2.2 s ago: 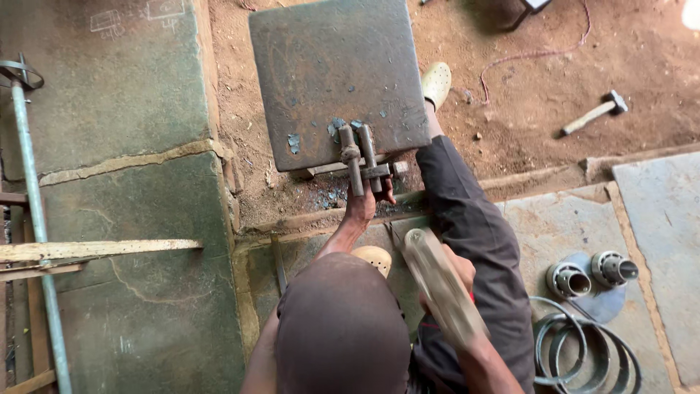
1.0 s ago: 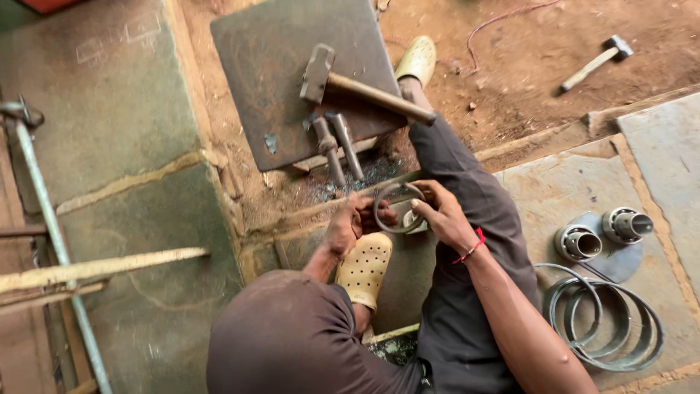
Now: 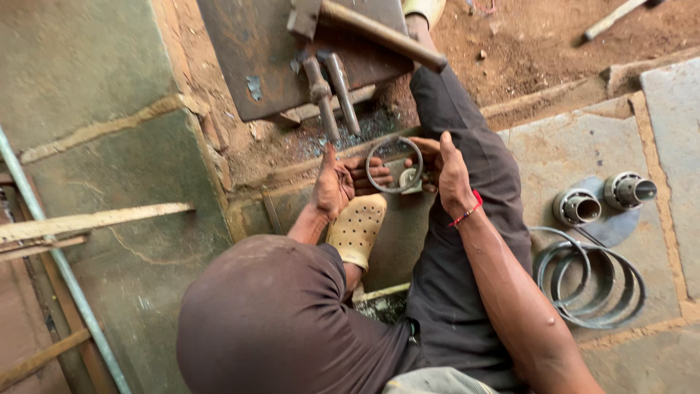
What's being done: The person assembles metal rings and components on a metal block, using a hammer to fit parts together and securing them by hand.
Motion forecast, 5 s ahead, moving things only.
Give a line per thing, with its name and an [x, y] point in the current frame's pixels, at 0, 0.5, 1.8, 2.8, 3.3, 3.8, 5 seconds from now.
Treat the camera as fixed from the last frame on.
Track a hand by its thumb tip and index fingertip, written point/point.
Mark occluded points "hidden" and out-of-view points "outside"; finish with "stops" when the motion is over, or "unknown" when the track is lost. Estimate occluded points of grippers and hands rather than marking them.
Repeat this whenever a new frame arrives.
large wooden-handled hammer: [361, 24] [361, 24] [361, 24] [488, 114] [507, 172] [399, 134] [367, 44]
bent metal strip ring: [394, 164] [393, 164] [394, 162] [383, 111] [377, 113] [369, 115] [406, 169]
left hand: [322, 144]/[377, 164] [321, 146]/[376, 163] [370, 177]/[377, 159] [363, 125]/[371, 133] [362, 127]/[373, 138] [364, 126]/[372, 136] [344, 149]/[389, 164]
right hand: [449, 132]/[409, 141] [449, 132]/[408, 141] [413, 156]/[416, 147] [455, 186]/[446, 205] [429, 201]/[429, 207] [403, 173]/[415, 179] [428, 161]/[423, 146]

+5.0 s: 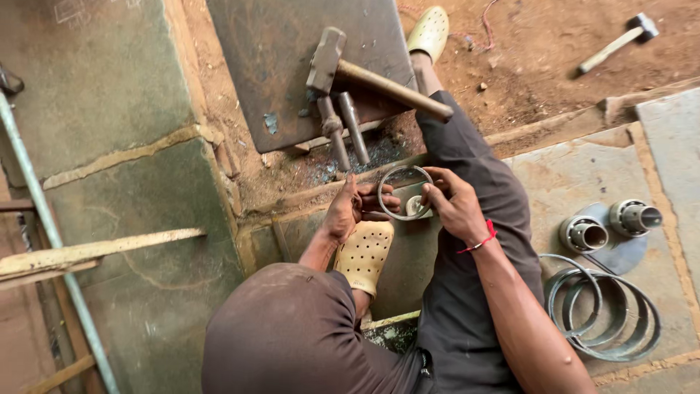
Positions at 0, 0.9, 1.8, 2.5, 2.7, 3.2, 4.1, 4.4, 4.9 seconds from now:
bent metal strip ring: [406, 193] [403, 188] [374, 191] [379, 204] [377, 200] [377, 201] [340, 196] [261, 95] [270, 80]
ball bearing with pipe sleeve: [584, 234] [584, 234] [587, 221] [388, 208] [389, 202] [390, 206] [352, 206] [268, 100] [272, 80]
left hand: [347, 174]/[389, 188] [337, 171]/[387, 188] [362, 210]/[365, 178] [345, 189]/[384, 176] [336, 183]/[385, 177] [372, 207]/[389, 180] [334, 223]/[346, 173] [247, 86]/[263, 63] [260, 113]/[235, 77]
right hand: [426, 185]/[421, 171] [442, 167]/[420, 169] [574, 225]/[598, 212] [378, 224]/[392, 191] [374, 212]/[385, 182] [377, 220]/[385, 189] [343, 233]/[344, 203] [260, 121]/[255, 70] [277, 103]/[280, 49]

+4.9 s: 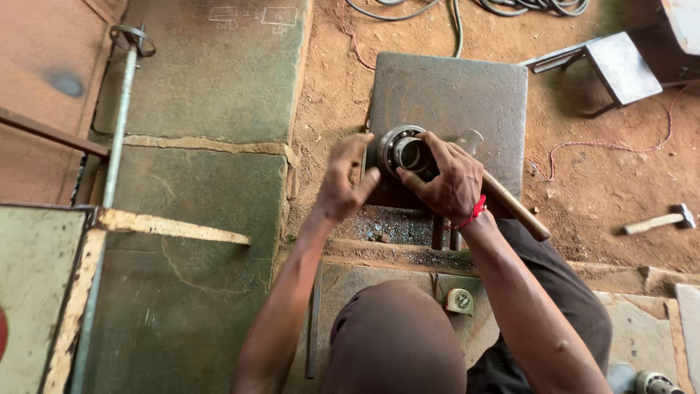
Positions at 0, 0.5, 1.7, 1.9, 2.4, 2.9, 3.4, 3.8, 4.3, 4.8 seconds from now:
large wooden-handled hammer: [494, 188] [494, 188] [492, 224] [469, 203] [412, 213] [454, 210] [496, 217] [501, 164] [430, 120] [389, 164]
bent metal strip ring: [404, 152] [403, 165] [411, 170] [404, 169] [398, 164] [400, 159] [406, 159] [400, 160] [392, 156] [386, 155]
ball bearing with pipe sleeve: [408, 153] [406, 163] [410, 167] [406, 167] [400, 162] [401, 155] [407, 157] [402, 157] [396, 153] [390, 151]
left hand: [377, 172]/[370, 136] [402, 195]/[375, 139] [405, 192]/[382, 138] [404, 188]/[379, 137] [377, 141]/[392, 124] [381, 142]/[391, 125] [382, 145]/[365, 114] [378, 146]/[359, 116] [381, 160]/[350, 131] [318, 157]/[351, 132]
right hand: [400, 172]/[425, 133] [437, 175]/[465, 136] [481, 257]/[483, 233] [470, 236]/[468, 245] [422, 240]/[439, 248] [453, 243]/[454, 252] [482, 257]/[475, 255] [487, 209]/[478, 219] [442, 153]/[458, 165] [400, 190]/[420, 203]

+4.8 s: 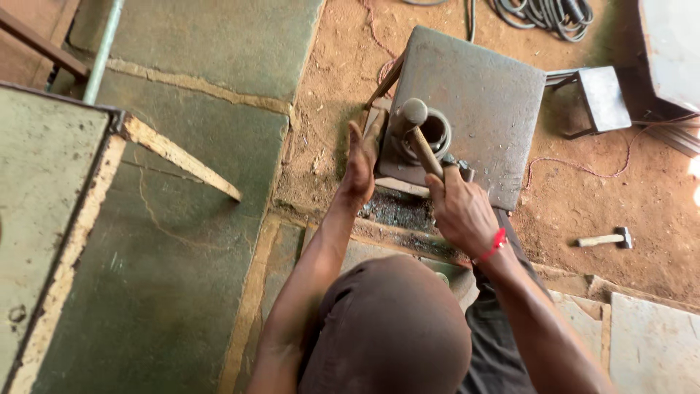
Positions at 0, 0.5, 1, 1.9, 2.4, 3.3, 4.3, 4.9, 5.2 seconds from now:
large wooden-handled hammer: [422, 146] [449, 204] [498, 194] [498, 173] [509, 203] [503, 189] [550, 191] [644, 226] [644, 226]
bent metal strip ring: [421, 136] [429, 136] [430, 144] [436, 150] [452, 158] [436, 142] [430, 157] [446, 160] [556, 204]
ball bearing with pipe sleeve: [427, 132] [432, 133] [432, 141] [438, 148] [454, 156] [438, 156] [431, 170] [445, 169] [558, 208]
left hand: [351, 123]/[378, 108] [396, 129]/[400, 108] [401, 139]/[402, 118] [419, 164]/[399, 124] [385, 139]/[390, 118] [412, 143]/[411, 151] [397, 138]/[407, 153] [389, 134]/[417, 132] [474, 161]/[495, 172]
right hand: [429, 172]/[442, 189] [450, 238]/[454, 240] [482, 222]/[482, 226] [499, 205]/[513, 205] [413, 195]/[471, 156] [480, 214]/[504, 202] [486, 210]/[495, 213] [502, 185]/[515, 153] [614, 225]/[581, 178]

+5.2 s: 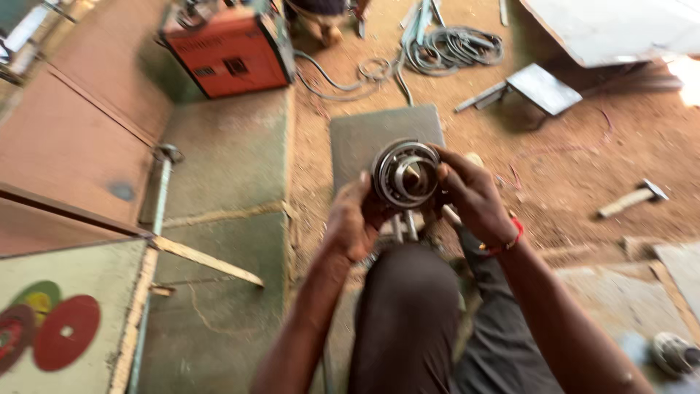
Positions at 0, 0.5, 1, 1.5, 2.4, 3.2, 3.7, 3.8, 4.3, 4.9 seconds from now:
large wooden-handled hammer: [448, 213] [448, 213] [448, 213] [448, 213] [448, 213] [417, 170] [408, 152] [419, 140] [411, 146] [391, 156]
bent metal strip ring: [407, 173] [415, 194] [408, 196] [410, 188] [417, 226] [358, 178] [378, 177] [378, 177] [372, 173] [372, 175]
ball bearing with pipe sleeve: [410, 175] [416, 197] [409, 197] [412, 205] [416, 220] [356, 175] [378, 174] [378, 174] [373, 170] [373, 172]
left hand: [358, 173]/[387, 173] [390, 194]/[403, 191] [384, 197]/[393, 190] [384, 214]/[382, 185] [389, 226]/[381, 208] [338, 167]/[334, 156] [365, 165]/[364, 148] [360, 165]/[355, 149] [354, 179]/[343, 164] [354, 173]/[349, 160]
right hand: [444, 168]/[426, 151] [448, 189]/[439, 176] [439, 195]/[433, 178] [446, 201]/[445, 176] [456, 227]/[466, 216] [432, 197]/[440, 173] [416, 182]/[420, 194] [419, 176]/[424, 184] [413, 177]/[428, 182] [404, 177]/[421, 186]

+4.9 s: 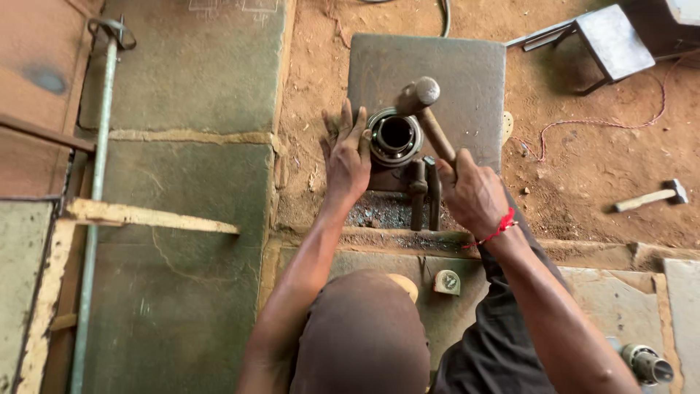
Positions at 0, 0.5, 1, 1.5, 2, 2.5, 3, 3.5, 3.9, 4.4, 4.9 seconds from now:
large wooden-handled hammer: [430, 124] [451, 167] [392, 183] [379, 112] [462, 131] [497, 153] stops
bent metal strip ring: [393, 138] [392, 133] [391, 134] [391, 134] [408, 137] [453, 175] [480, 185] [473, 160] [454, 170] [469, 133] [451, 111]
ball bearing with pipe sleeve: [394, 135] [393, 129] [394, 130] [394, 130] [400, 132] [442, 161] [472, 170] [478, 164] [462, 174] [458, 130] [432, 118]
left hand: [368, 132]/[365, 109] [364, 128]/[366, 106] [329, 133]/[333, 111] [322, 130]/[330, 110] [420, 158]/[401, 120] [477, 136]/[436, 158] [526, 154]/[482, 174] [501, 122]/[471, 165] [484, 171]/[479, 160] [478, 103]/[487, 157] [438, 88]/[449, 138]
right hand: [440, 157]/[458, 171] [445, 202]/[453, 211] [409, 214]/[429, 219] [401, 158]/[416, 168] [485, 183]/[504, 160] [469, 254]/[483, 241] [609, 232]/[522, 182] [498, 274]/[491, 251] [443, 272]/[439, 259] [437, 275]/[435, 264] [426, 277]/[424, 268]

